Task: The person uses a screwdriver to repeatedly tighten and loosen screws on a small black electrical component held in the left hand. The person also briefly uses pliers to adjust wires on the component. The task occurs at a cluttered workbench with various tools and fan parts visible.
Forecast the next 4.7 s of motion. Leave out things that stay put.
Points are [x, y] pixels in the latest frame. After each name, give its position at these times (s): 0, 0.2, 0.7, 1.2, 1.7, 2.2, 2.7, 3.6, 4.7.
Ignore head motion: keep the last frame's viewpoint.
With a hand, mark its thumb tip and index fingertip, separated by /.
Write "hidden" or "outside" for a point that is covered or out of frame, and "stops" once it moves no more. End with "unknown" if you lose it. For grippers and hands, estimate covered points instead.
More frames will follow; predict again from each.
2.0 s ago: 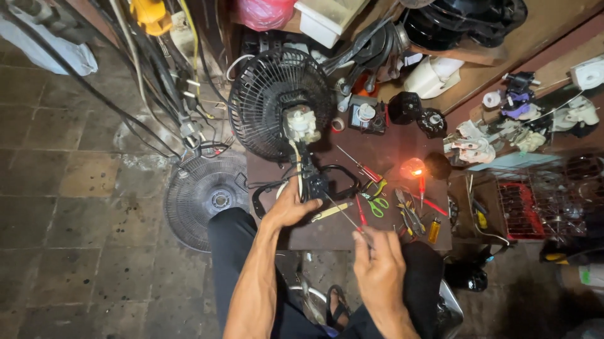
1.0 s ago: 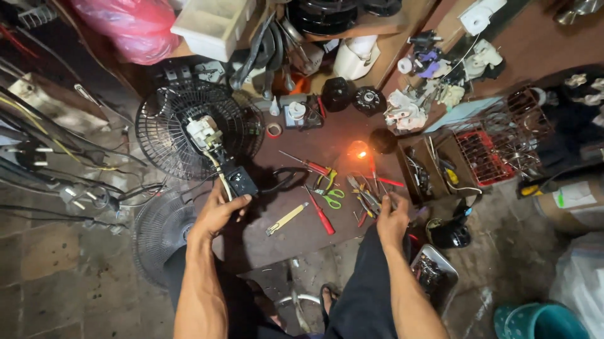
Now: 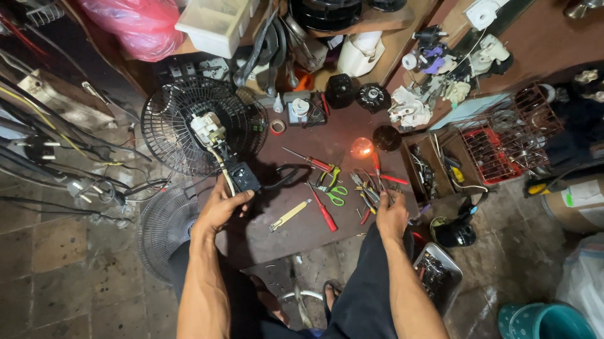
right hand: [384, 195]/[389, 193] [384, 194]/[388, 193] [383, 195]/[387, 194] [382, 195]/[388, 195] [381, 195]/[386, 195] [376, 196]/[381, 197] [372, 197]/[379, 199] stops

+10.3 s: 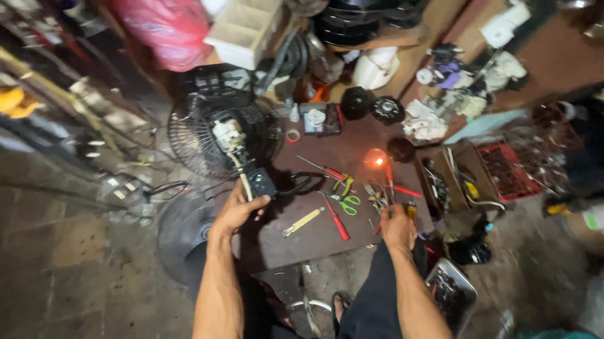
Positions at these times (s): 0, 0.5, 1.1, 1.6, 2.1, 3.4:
long thin screwdriver with dark handle: [387, 203] [387, 202] [387, 203] [393, 202] [301, 201] [274, 198]
right hand: [385, 210]/[390, 210] [384, 209]/[391, 209] [384, 209]/[391, 209] [391, 204]/[396, 202] [309, 208]/[310, 203] [280, 208]/[283, 206]

